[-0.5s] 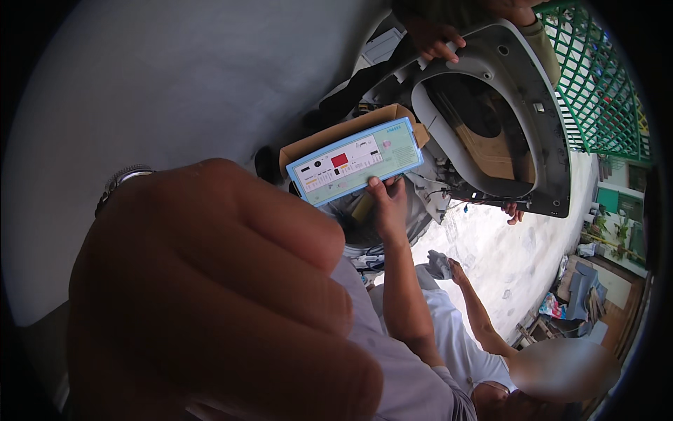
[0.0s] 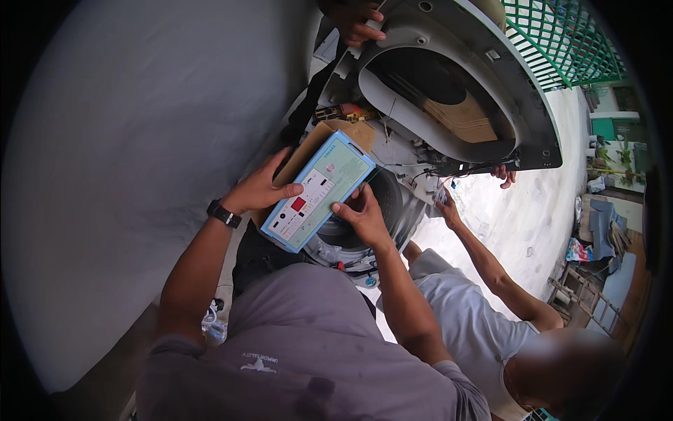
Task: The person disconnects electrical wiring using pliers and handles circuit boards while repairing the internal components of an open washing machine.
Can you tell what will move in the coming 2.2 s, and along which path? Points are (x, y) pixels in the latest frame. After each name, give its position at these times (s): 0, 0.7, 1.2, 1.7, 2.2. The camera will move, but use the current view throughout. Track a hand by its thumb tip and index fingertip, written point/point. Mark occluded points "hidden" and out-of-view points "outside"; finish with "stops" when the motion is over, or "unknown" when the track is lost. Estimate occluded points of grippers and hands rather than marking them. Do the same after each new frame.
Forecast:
blue cardboard box: (316, 189) (322, 228) (328, 210) (337, 215) (337, 215)
left hand: (301, 187)/(292, 149) (328, 214)/(327, 211) (325, 204)/(310, 192) (338, 236)/(338, 221) (329, 253)/(324, 240)
right hand: (335, 205)/(354, 197) (385, 236)/(386, 230) (373, 272)/(377, 257) (384, 267)/(381, 258) (378, 264)/(370, 254)

